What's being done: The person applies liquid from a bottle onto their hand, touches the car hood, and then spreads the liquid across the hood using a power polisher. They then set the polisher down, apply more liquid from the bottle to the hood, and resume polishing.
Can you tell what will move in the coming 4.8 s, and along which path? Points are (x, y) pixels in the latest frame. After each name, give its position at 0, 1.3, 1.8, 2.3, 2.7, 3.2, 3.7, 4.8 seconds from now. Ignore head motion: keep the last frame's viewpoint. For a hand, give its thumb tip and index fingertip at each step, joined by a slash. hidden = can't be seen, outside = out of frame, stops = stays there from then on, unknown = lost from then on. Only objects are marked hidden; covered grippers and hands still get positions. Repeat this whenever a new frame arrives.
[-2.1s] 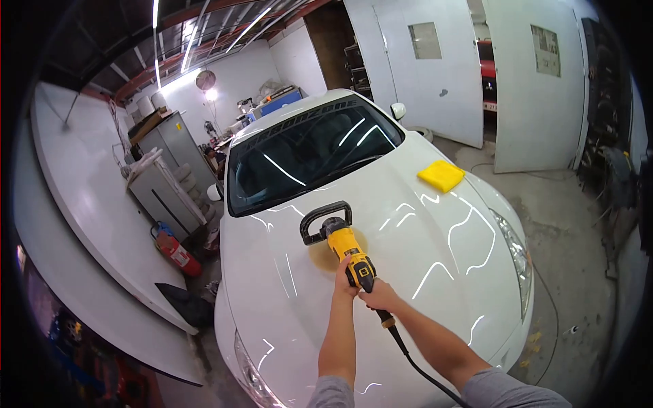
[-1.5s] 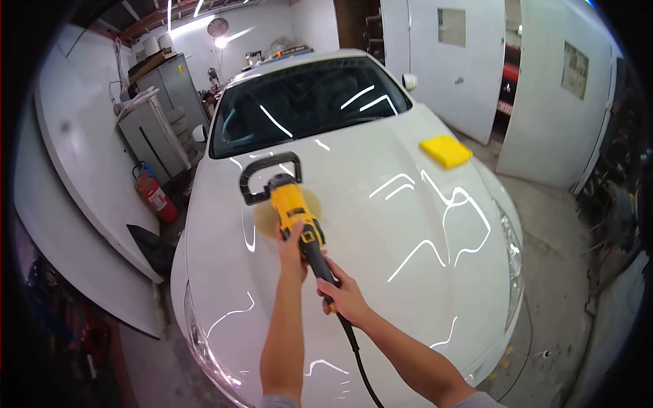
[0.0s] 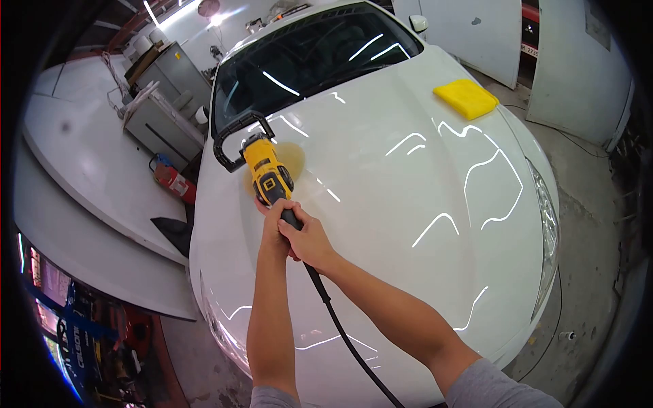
yellow and black power polisher: (265, 168) (268, 169) (288, 137) (338, 108) (377, 108) (374, 142) (335, 170) (313, 195)
left hand: (289, 202)/(284, 198) (293, 213)/(277, 207) (309, 177)/(300, 175) (354, 149)/(345, 148) (390, 155)/(366, 146) (393, 203)/(353, 181) (352, 222)/(315, 204) (303, 202)/(319, 204)
right hand: (281, 223)/(284, 209) (285, 233)/(291, 213) (301, 192)/(305, 181) (345, 162)/(348, 152) (379, 172)/(382, 160) (379, 224)/(384, 205) (342, 255)/(354, 231) (344, 289)/(350, 261)

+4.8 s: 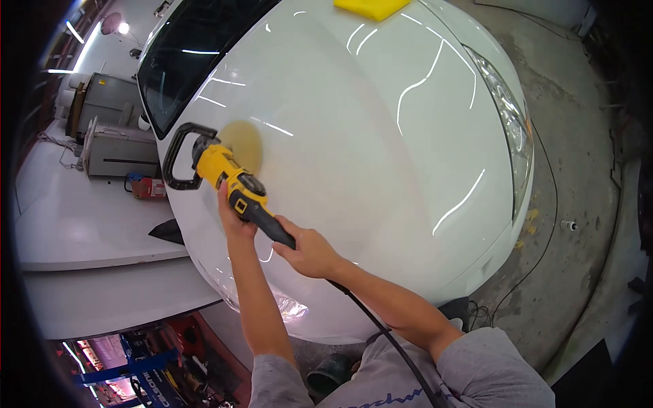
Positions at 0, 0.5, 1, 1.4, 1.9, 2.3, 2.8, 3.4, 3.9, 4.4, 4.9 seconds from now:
yellow and black power polisher: (225, 174) (283, 106) (281, 107) (226, 187) (201, 217) (217, 204) (283, 120) (212, 159) (177, 175) (174, 153) (189, 108)
left hand: (223, 182)/(240, 174) (286, 107)/(299, 109) (291, 110)/(300, 112) (232, 191)/(247, 184) (204, 223)/(219, 215) (221, 211)/(238, 203) (291, 125)/(301, 124) (213, 165)/(229, 158) (207, 200)/(193, 196) (202, 179)/(206, 177) (217, 139)/(222, 141)
right hand: (277, 247)/(279, 217) (327, 196)/(331, 171) (311, 200)/(320, 203) (266, 268)/(272, 261) (246, 284)/(250, 277) (271, 283)/(275, 274) (318, 233)/(323, 227) (251, 243)/(255, 234) (206, 225)/(211, 225) (193, 203)/(198, 204) (205, 164)/(210, 166)

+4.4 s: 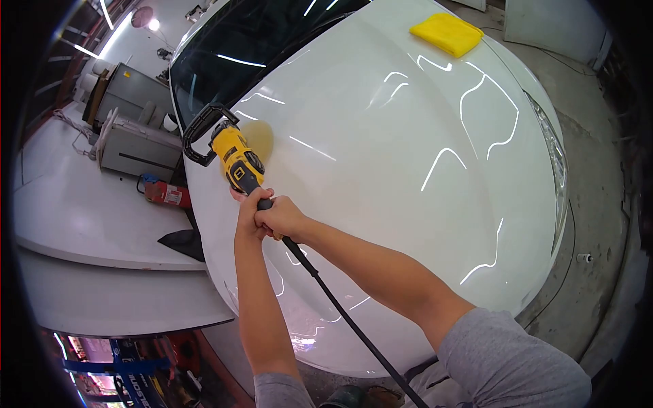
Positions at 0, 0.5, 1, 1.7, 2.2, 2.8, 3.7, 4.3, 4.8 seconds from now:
yellow and black power polisher: (235, 155) (269, 104) (321, 69) (366, 77) (314, 106) (279, 142) (298, 129) (365, 86) (408, 109)
left hand: (265, 192)/(267, 191) (296, 148)/(299, 152) (342, 117)/(342, 122) (394, 140)/(355, 118) (346, 160)/(327, 150) (315, 196)/(312, 195) (333, 182)/(331, 187) (391, 156)/(380, 150) (433, 190)/(380, 158)
right hand: (256, 220)/(262, 222) (285, 175)/(291, 178) (326, 144)/(332, 146) unknown

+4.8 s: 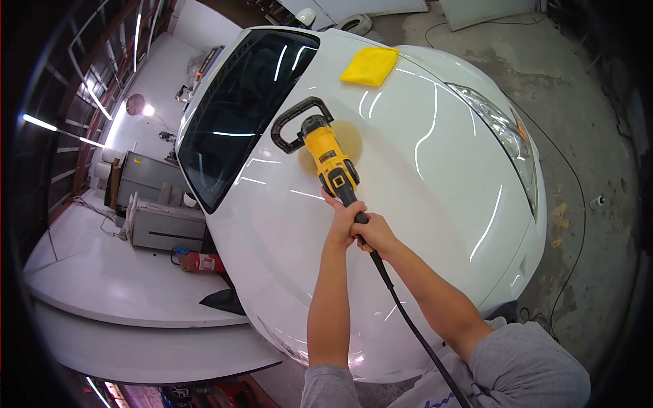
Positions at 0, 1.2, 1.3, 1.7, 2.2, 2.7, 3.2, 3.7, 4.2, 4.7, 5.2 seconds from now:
yellow and black power polisher: (328, 157) (292, 223) (290, 225) (286, 232) (317, 208) (344, 158) (343, 182) (304, 228) (318, 213) (356, 163) (306, 203)
left hand: (363, 204)/(330, 193) (336, 255)/(330, 251) (334, 257)/(330, 254) (332, 262)/(329, 263) (367, 246)/(345, 244) (392, 200)/(361, 196) (390, 226)/(349, 222) (352, 265)/(319, 262) (373, 247)/(334, 248) (412, 191)/(372, 193) (347, 219)/(328, 224)
right hand: (350, 231)/(354, 230) (332, 281)/(336, 279) (333, 282)/(336, 280) (331, 286)/(334, 286) (368, 276)/(369, 273) (387, 228)/(389, 228) (383, 254)/(385, 249) (348, 290)/(350, 283) (370, 273)/(374, 268) (414, 221)/(414, 222) (358, 259)/(361, 255)

